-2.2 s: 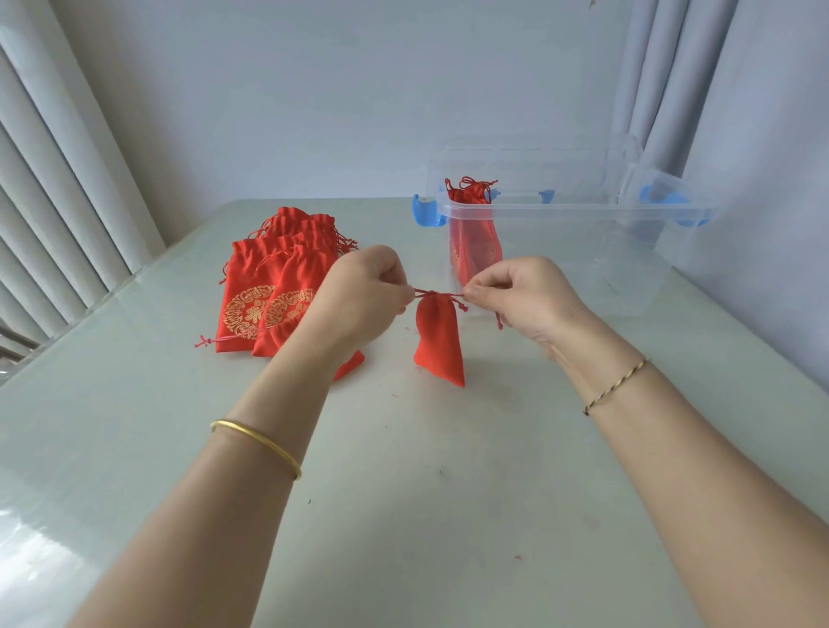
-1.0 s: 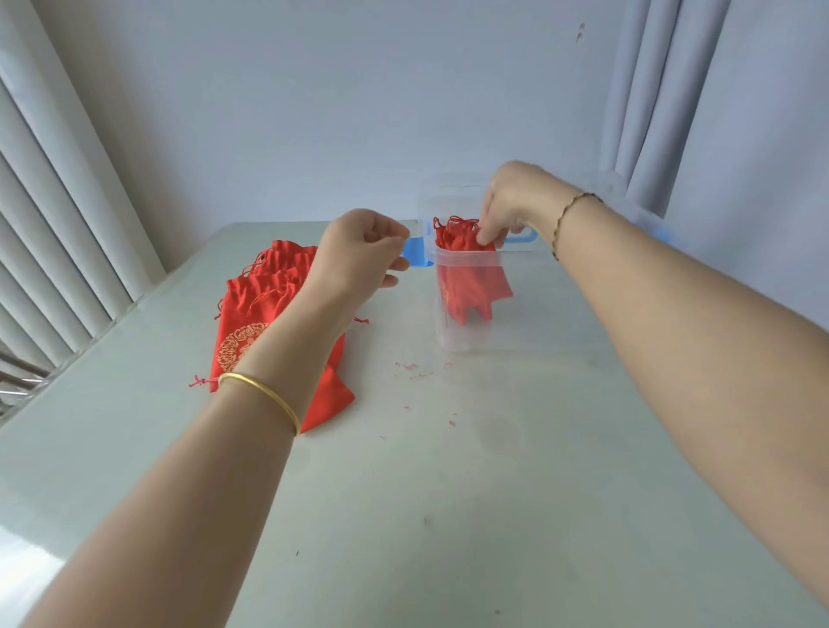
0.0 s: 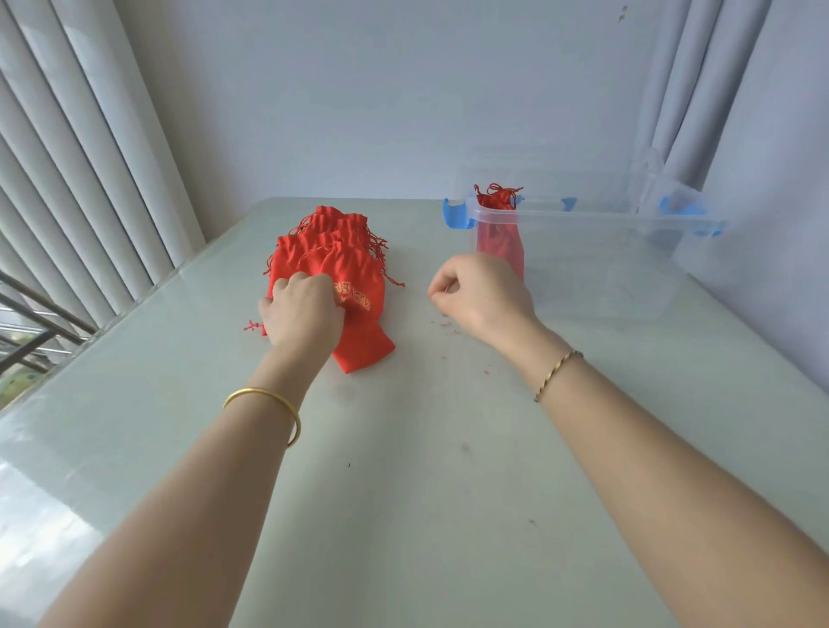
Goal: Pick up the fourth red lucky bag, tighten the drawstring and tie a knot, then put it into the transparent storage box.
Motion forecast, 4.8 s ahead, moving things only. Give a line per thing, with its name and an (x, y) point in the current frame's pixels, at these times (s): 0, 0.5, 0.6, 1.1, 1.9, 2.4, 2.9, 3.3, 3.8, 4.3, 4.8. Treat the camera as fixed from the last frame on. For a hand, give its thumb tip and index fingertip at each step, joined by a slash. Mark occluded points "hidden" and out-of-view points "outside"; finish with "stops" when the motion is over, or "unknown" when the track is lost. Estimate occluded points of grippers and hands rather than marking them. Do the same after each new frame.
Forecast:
small plain red drawstring bag: (359, 341) (477, 330) (479, 326) (470, 324) (480, 307) (475, 339) (498, 344) (473, 327) (497, 339) (483, 343) (481, 312)
left hand: (338, 304)/(333, 297) (468, 303)/(469, 286) (465, 307)/(469, 294) (444, 297)/(452, 291) (369, 249)/(378, 267) (463, 215)/(479, 230) (496, 257)/(501, 267) (478, 248)/(493, 250) (492, 282)/(507, 267) (485, 266)/(504, 248) (446, 262)/(459, 281)
right hand: (445, 291)/(430, 294) (486, 301)/(470, 291) (490, 302)/(476, 293) (529, 305)/(527, 318) (588, 301)/(593, 308) (553, 238)/(557, 251) (523, 240)/(499, 243) (508, 249)/(511, 270) (497, 267)/(481, 271) (485, 281)/(484, 293) (534, 244)/(553, 263)

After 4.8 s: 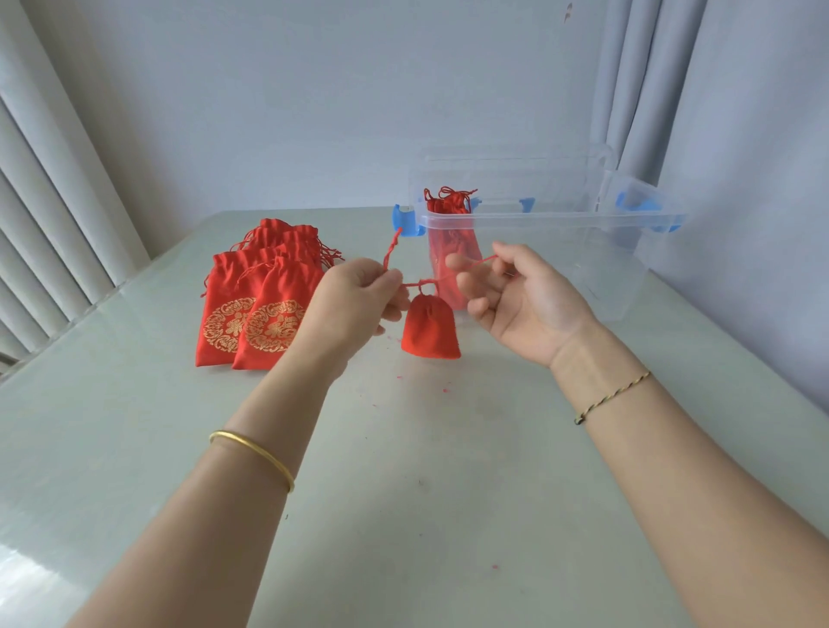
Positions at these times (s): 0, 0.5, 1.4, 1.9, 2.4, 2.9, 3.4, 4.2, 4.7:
small plain red drawstring bag: (430, 328) (429, 332) (444, 358) (422, 360) (421, 347) (433, 349) (438, 349) (481, 139) (463, 252)
left hand: (392, 273)/(406, 294) (401, 261)/(405, 287) (426, 291)/(427, 298) (414, 290)/(417, 298) (413, 299)/(405, 265) (433, 295)/(431, 295) (413, 298)/(414, 306) (396, 198)/(408, 198) (371, 216)/(383, 215)
right hand: (485, 249)/(505, 270) (487, 266)/(495, 286) (452, 303)/(463, 289) (421, 312)/(424, 300) (428, 302)/(428, 305) (432, 295)/(439, 300) (468, 308)/(466, 309) (486, 117)/(486, 103) (462, 201)/(459, 210)

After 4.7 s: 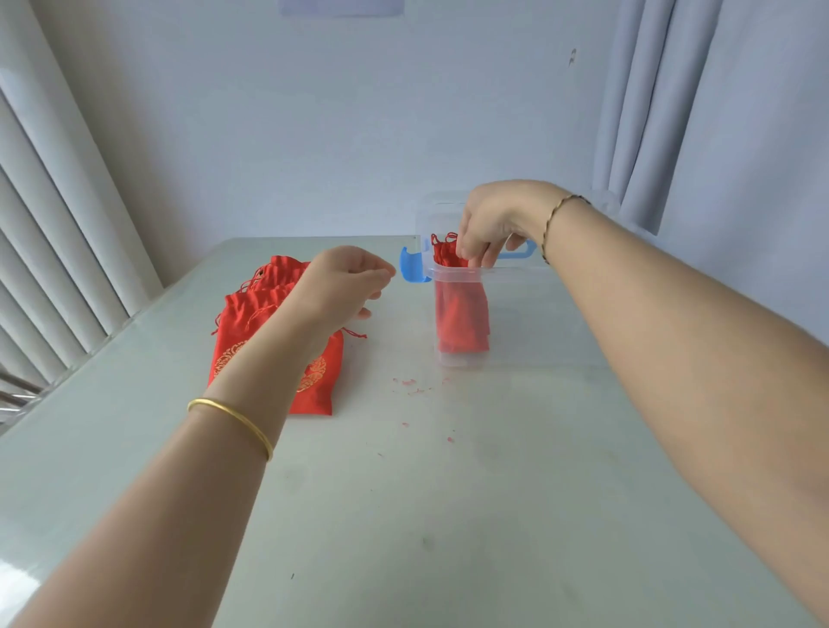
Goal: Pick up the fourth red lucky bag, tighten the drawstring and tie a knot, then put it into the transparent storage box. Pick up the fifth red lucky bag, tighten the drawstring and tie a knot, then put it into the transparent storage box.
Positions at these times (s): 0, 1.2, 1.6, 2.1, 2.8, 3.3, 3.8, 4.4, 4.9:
red lucky bag with gold emblem: (319, 370) (295, 368) (423, 402) (455, 426) (450, 418) (450, 415) (447, 405) (459, 482) (454, 454)
left hand: (381, 269)/(392, 268) (288, 341)/(257, 333) (405, 367)/(413, 356) (416, 322)/(431, 316) (372, 308)/(380, 315) (361, 324)/(369, 329) (330, 274)/(333, 295) (474, 331)/(468, 353) (451, 318)/(451, 325)
right hand: (469, 253)/(466, 258) (381, 389)/(386, 368) (450, 364)/(452, 317) (491, 308)/(476, 314) (525, 315)/(525, 318) (528, 302)/(534, 330) (567, 287)/(569, 317) (484, 269)/(466, 309) (479, 313)/(487, 342)

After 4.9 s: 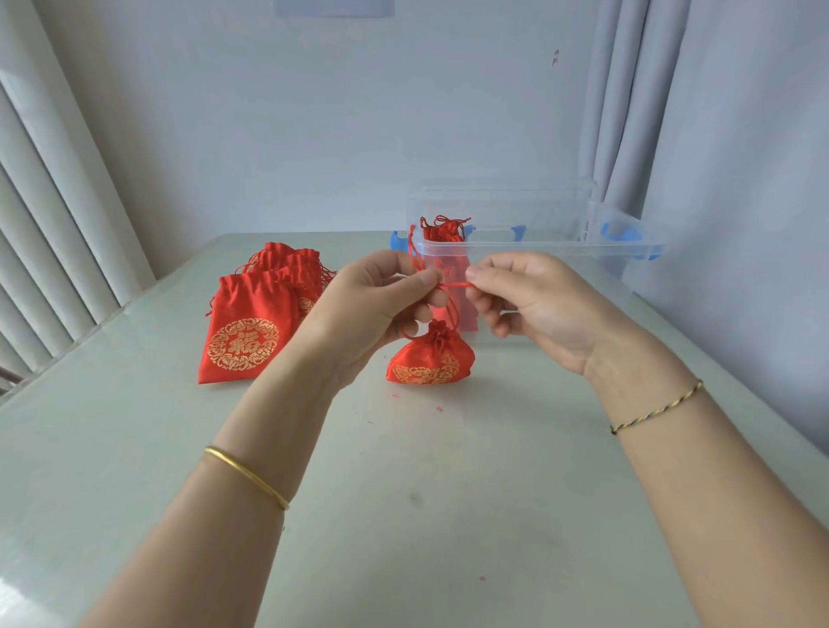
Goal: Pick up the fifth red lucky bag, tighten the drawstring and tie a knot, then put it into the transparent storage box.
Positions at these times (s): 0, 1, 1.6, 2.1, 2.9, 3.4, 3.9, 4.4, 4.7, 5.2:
red lucky bag with gold emblem: (430, 357) (432, 366) (436, 360) (436, 381) (432, 375) (432, 372) (435, 373) (433, 359) (468, 323) (503, 218)
left hand: (436, 279)/(436, 285) (428, 274)/(446, 257) (348, 265)/(383, 274) (464, 305)/(457, 322) (422, 279)/(422, 289) (407, 270)/(404, 253) (447, 291)/(441, 283) (411, 277)/(415, 287) (447, 222)/(454, 234) (414, 187)/(427, 182)
right hand: (463, 275)/(470, 299) (449, 275)/(445, 299) (496, 272)/(515, 288) (469, 236)/(466, 262) (422, 305)/(433, 294) (441, 293)/(438, 300) (444, 292)/(446, 294) (478, 294)/(472, 285) (449, 269)/(458, 277) (492, 189)/(504, 185)

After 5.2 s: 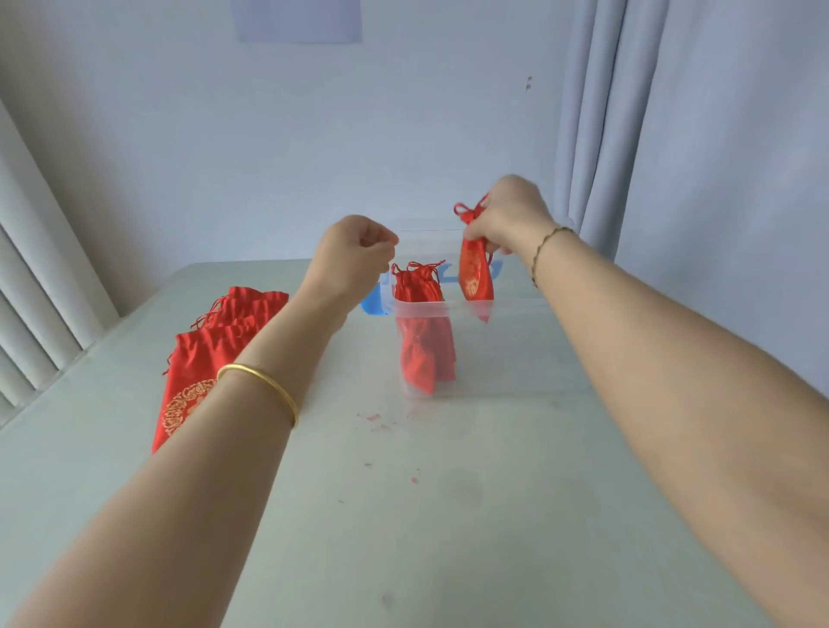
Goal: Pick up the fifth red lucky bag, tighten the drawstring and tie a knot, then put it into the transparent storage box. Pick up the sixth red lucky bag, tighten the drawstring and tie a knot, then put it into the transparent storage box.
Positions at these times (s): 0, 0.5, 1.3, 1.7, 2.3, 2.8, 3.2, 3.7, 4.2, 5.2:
red lucky bag with gold emblem: (477, 265) (464, 335) (464, 335) (464, 335) (464, 335) (464, 335) (464, 335) (464, 335) (464, 335) hidden
red lucky bag with gold emblem: (198, 383) (198, 383) (227, 384) (306, 378) (386, 398) (393, 398) (396, 399) (410, 398) (403, 408) (406, 430)
left hand: (381, 245)/(395, 238) (336, 258)/(347, 247) (186, 353)/(160, 337) (280, 342)/(290, 335) (360, 366)/(374, 360) (346, 367)/(367, 356) (313, 351)/(322, 350) (305, 339)/(315, 369) (290, 290)/(300, 324) (399, 337)/(400, 346)
right hand: (464, 236)/(477, 231) (461, 271)/(452, 274) (346, 362)/(324, 361) (357, 339)/(364, 316) (447, 373)/(443, 379) (468, 345)/(459, 367) (473, 343)/(472, 366) (493, 343)/(489, 362) (502, 311)/(497, 331) (425, 331)/(427, 361)

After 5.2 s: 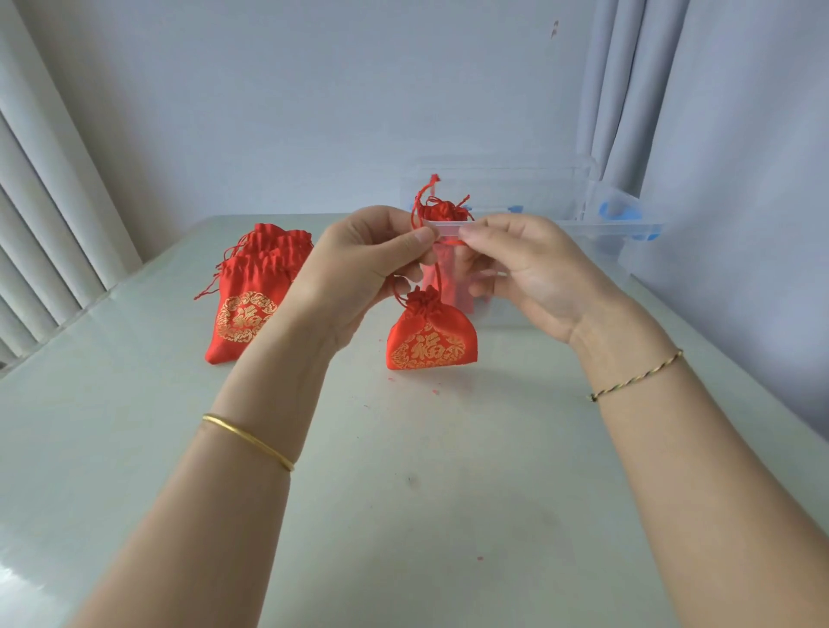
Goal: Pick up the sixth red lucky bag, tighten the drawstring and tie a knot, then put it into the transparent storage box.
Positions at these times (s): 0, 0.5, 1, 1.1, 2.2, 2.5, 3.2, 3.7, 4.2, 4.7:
red lucky bag with gold emblem: (431, 334) (453, 343) (445, 367) (450, 364) (426, 340) (426, 350) (436, 347) (434, 348) (433, 345) (422, 336)
left hand: (430, 235)/(431, 240) (443, 260)/(457, 233) (433, 246)/(452, 197) (435, 244)/(454, 202) (373, 237)/(390, 254) (448, 277)/(447, 289) (430, 264)/(430, 269) (407, 263)/(412, 267) (442, 263)/(443, 253) (404, 254)/(400, 258)
right hand: (454, 231)/(457, 255) (458, 239)/(436, 243) (431, 263)/(427, 267) (438, 256)/(424, 260) (488, 250)/(500, 275) (489, 206)/(497, 240) (450, 278)/(452, 268) (423, 277)/(423, 283) (443, 272)/(446, 275) (466, 268)/(472, 268)

